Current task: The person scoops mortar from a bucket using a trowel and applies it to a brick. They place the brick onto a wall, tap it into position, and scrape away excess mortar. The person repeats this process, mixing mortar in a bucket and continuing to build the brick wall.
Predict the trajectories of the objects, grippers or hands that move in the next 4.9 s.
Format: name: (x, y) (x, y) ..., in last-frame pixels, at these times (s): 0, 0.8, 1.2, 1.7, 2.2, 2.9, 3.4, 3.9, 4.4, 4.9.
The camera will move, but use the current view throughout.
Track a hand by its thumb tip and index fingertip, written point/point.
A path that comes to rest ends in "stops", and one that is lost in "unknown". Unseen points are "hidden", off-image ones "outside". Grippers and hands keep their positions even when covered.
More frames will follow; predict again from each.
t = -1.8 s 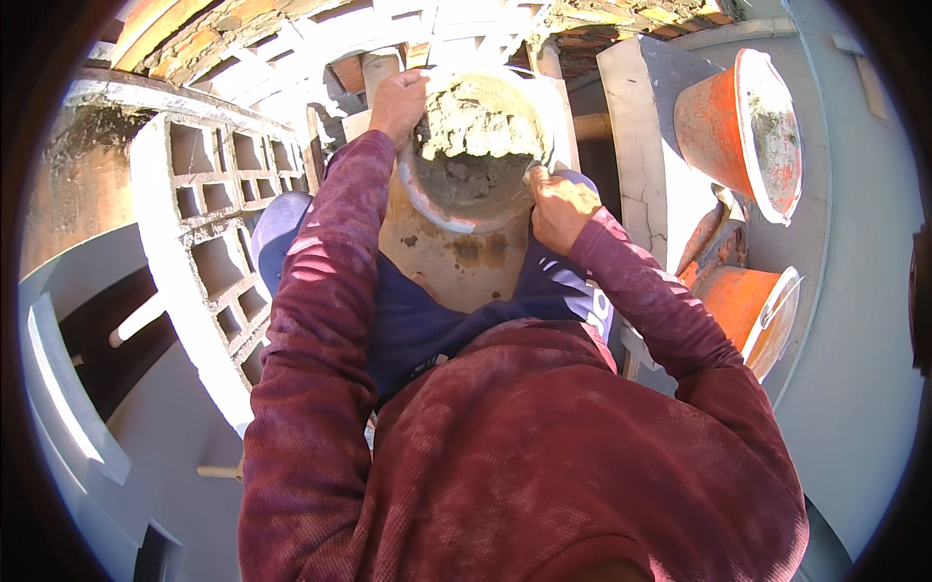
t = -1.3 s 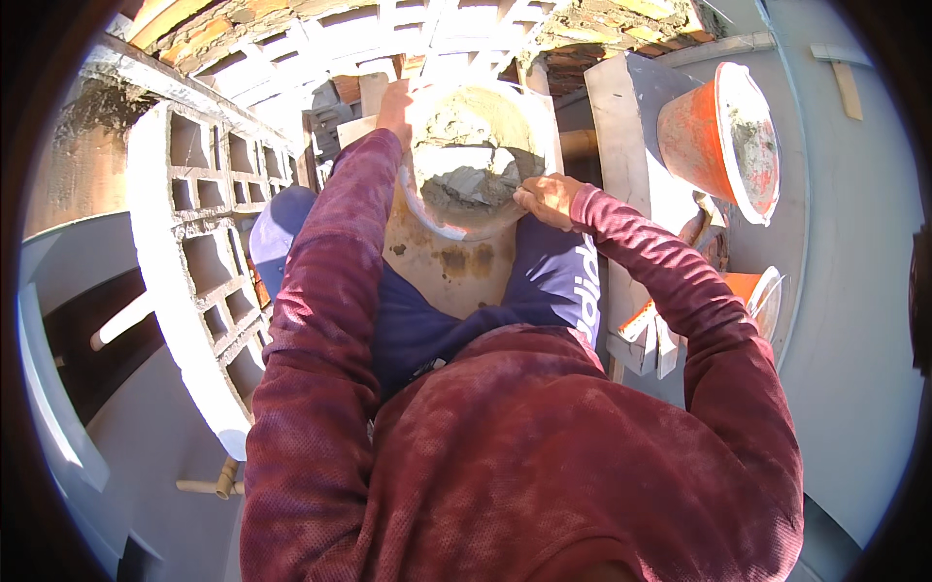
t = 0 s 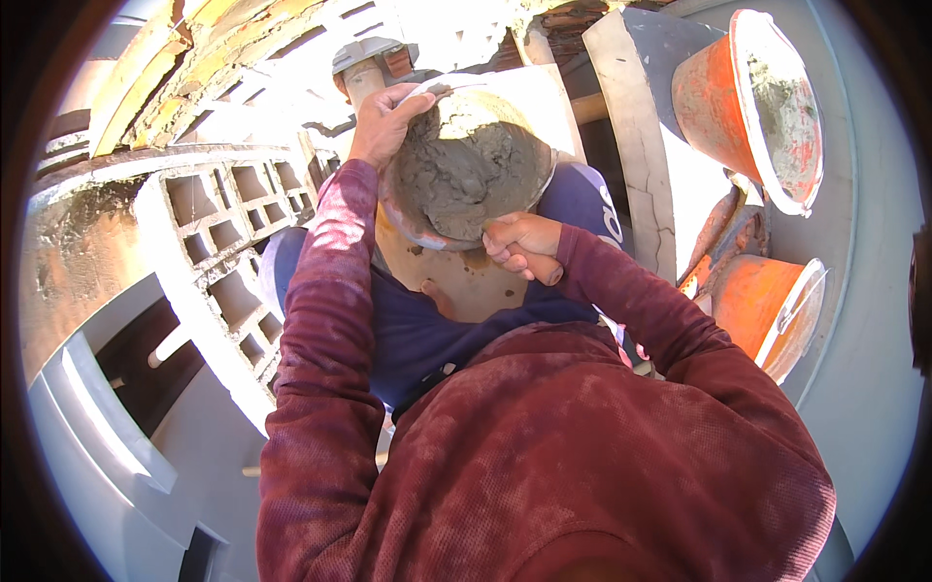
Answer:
trowel with wooden handle: (481, 230) (545, 225) (539, 156) (472, 209) (522, 216) (500, 209) stops
pale mortar mixing bucket: (466, 166) (491, 148) (493, 157) (472, 161) (476, 151) (453, 131) (449, 127) (452, 130) (496, 138) (476, 135)
small clear plastic cup: hidden hidden hidden hidden hidden (790, 320) (771, 282) (797, 327) (732, 184) (457, 117)
left hand: (427, 97)/(430, 90) (435, 90)/(445, 89) (442, 98)/(450, 94) (419, 95)/(425, 91) (402, 98)/(408, 95) (399, 64)/(398, 69) (399, 63)/(399, 68) (409, 71)/(406, 73) (423, 91)/(426, 91) (402, 88)/(399, 90)
right hand: (486, 245)/(491, 243) (565, 243)/(568, 242) (563, 190)/(562, 170) (471, 224)/(484, 222) (559, 227)/(547, 232) (785, 327)/(787, 312) (765, 306)/(767, 294) (814, 335)/(818, 335) (762, 174)/(753, 149) (499, 106)/(511, 97)

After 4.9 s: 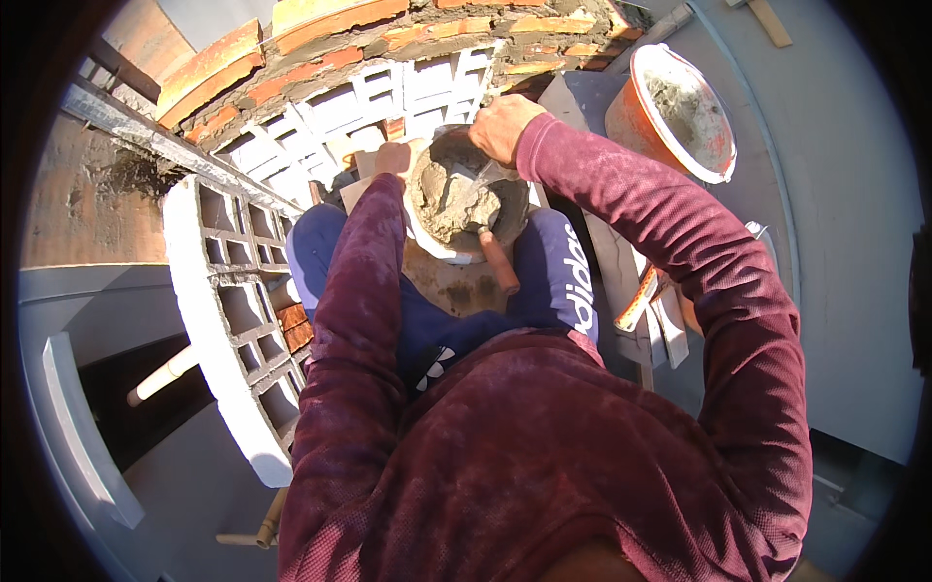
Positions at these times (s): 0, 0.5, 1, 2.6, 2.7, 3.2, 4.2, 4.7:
trowel with wooden handle: (485, 236) (485, 236) (485, 236) (451, 214) (450, 213) (516, 198) (495, 207) (505, 188)
small clear plastic cup: (460, 151) (759, 211) (758, 267) hidden hidden hidden hidden hidden
left hand: (408, 152)/(404, 155) (408, 140)/(410, 144) (413, 139)/(415, 140) (413, 152)/(414, 152) (411, 153)/(412, 153) (443, 142)/(443, 144) (429, 135)/(426, 138) (438, 149)/(437, 145)
right hand: (490, 142)/(497, 138) (783, 212)/(779, 195) (753, 254)/(748, 251) (474, 217)/(470, 221) (476, 215)/(467, 220) (536, 228)/(527, 209) (540, 235)/(535, 220) (540, 207)/(541, 203)

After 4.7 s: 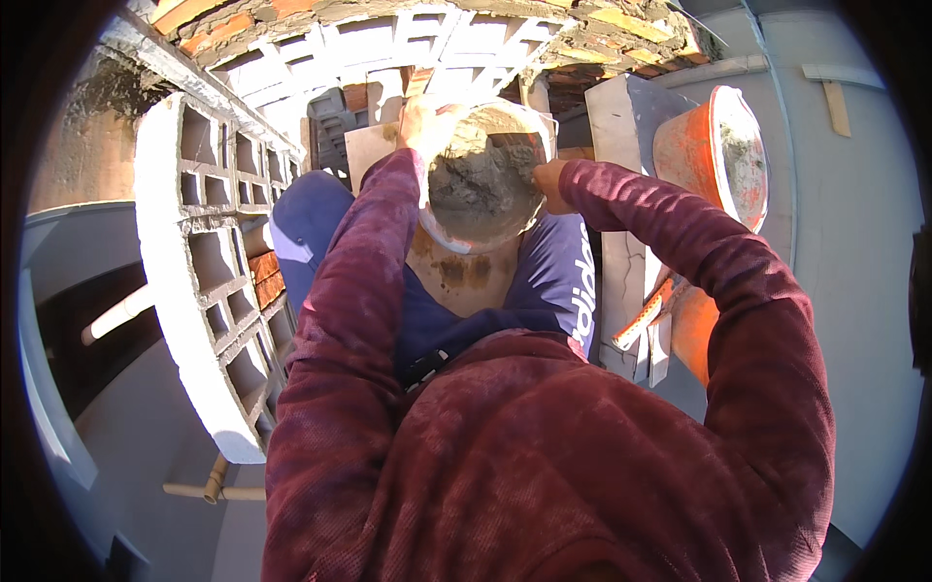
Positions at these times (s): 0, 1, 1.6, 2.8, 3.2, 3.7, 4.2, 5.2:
trowel with wooden handle: (521, 169) (472, 224) (534, 195) (516, 192) (523, 139) (495, 215) (503, 202) (435, 227)
pale mortar mixing bucket: (482, 178) (470, 174) (487, 168) (491, 169) (487, 175) (472, 179) (466, 174) (510, 166)
left hand: (462, 112)/(461, 106) (441, 108)/(443, 110) (449, 101)/(449, 100) (466, 105)/(461, 106) (470, 101)/(464, 98) (435, 108)/(438, 103) (422, 102)/(425, 106) (719, 99)/(698, 90)
right hand: (556, 199)/(555, 193) (485, 237)/(485, 233) (565, 217)/(552, 224) (527, 208)/(538, 207) (547, 156)/(547, 146) (515, 233)/(515, 229) (545, 196)/(522, 212) (467, 239)/(476, 217)

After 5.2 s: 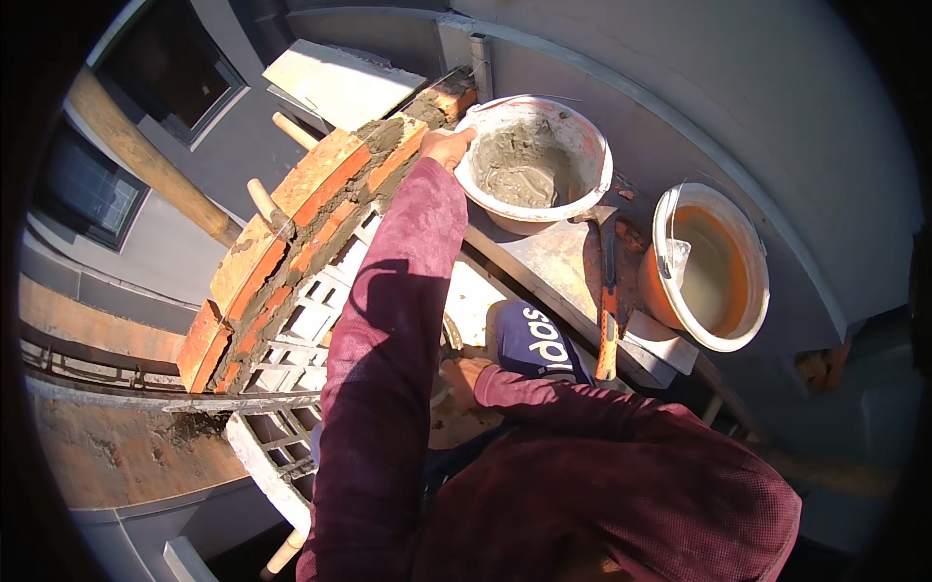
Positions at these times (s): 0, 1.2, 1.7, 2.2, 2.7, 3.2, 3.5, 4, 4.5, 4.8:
trowel with wooden handle: (441, 393) (305, 352) (367, 389) (345, 385) (321, 396) (355, 399) (335, 365) (348, 362) (365, 389) (334, 343)
mortar-stained orange bucket with white rim: (532, 164) (328, 390) (338, 389) (333, 387) (333, 387) (334, 393) (329, 387) (328, 381) stops
left hand: (478, 129)/(470, 139) (288, 335)/(286, 339) (289, 342)/(292, 346) (280, 349)/(286, 353) (276, 348)/(282, 354) (277, 358)/(280, 365) (278, 366)/(277, 375) (286, 401)/(290, 407) (299, 402)/(295, 408) (304, 394)/(288, 389)
right hand: (452, 391)/(448, 372) (379, 347)/(357, 336) (410, 399)/(396, 377) (393, 408)/(377, 390) (371, 423)/(368, 414) (406, 414)/(386, 396) (398, 397)/(372, 369) (404, 375)/(382, 355) (422, 399)/(393, 374) (393, 367)/(375, 347)

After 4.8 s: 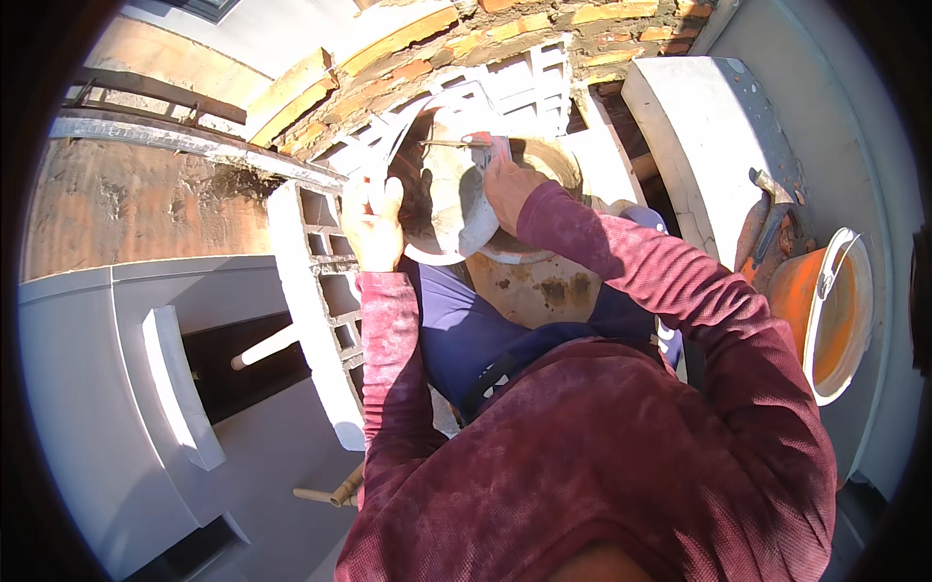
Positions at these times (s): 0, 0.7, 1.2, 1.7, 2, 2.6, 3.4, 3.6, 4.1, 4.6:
trowel with wooden handle: (454, 144) (461, 218) (444, 212) (561, 203) (568, 203) (434, 153) (421, 171) (446, 210) (438, 205) (436, 162)
mortar-stained orange bucket with white rim: (440, 178) (433, 196) (413, 178) (397, 177) (419, 174) (423, 178) (417, 179) (413, 182) (410, 184) (423, 180)
left hand: (393, 183)/(374, 171) (372, 211)/(371, 208) (347, 218)/(348, 214) (351, 208)/(340, 207) (364, 202)/(360, 208) (378, 207)/(357, 191) (359, 213)/(358, 217) (349, 218)/(352, 220) (349, 219)/(350, 215) (366, 207)/(363, 209)
right hand: (507, 200)/(498, 170) (493, 212)/(496, 227) (513, 221)/(506, 244) (589, 251)/(589, 227) (598, 266)/(601, 240) (477, 206)/(474, 188) (480, 230)/(469, 206) (495, 244)/(489, 225) (492, 236)/(486, 218) (494, 215)/(478, 186)

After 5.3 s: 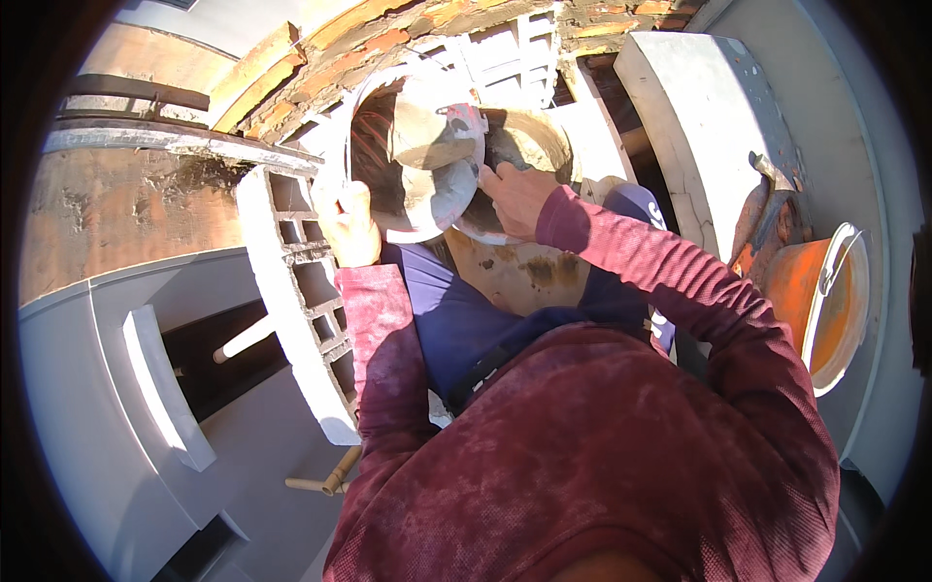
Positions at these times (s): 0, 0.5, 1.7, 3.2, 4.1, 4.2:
trowel with wooden handle: (437, 145) (432, 165) (553, 171) (438, 130) (441, 177) (441, 176)
mortar-stained orange bucket with white rim: (408, 153) (415, 153) (364, 144) (413, 142) stops
left hand: (358, 182)/(346, 175) (368, 186)/(364, 190) (323, 190)/(321, 191) (354, 175)/(352, 170) (347, 181)/(339, 167) (349, 180)/(341, 166)
right hand: (498, 205)/(490, 166) (471, 195)/(486, 190) (586, 241)/(588, 218) (482, 193)/(478, 166) (469, 177)/(465, 202) (472, 175)/(466, 201)

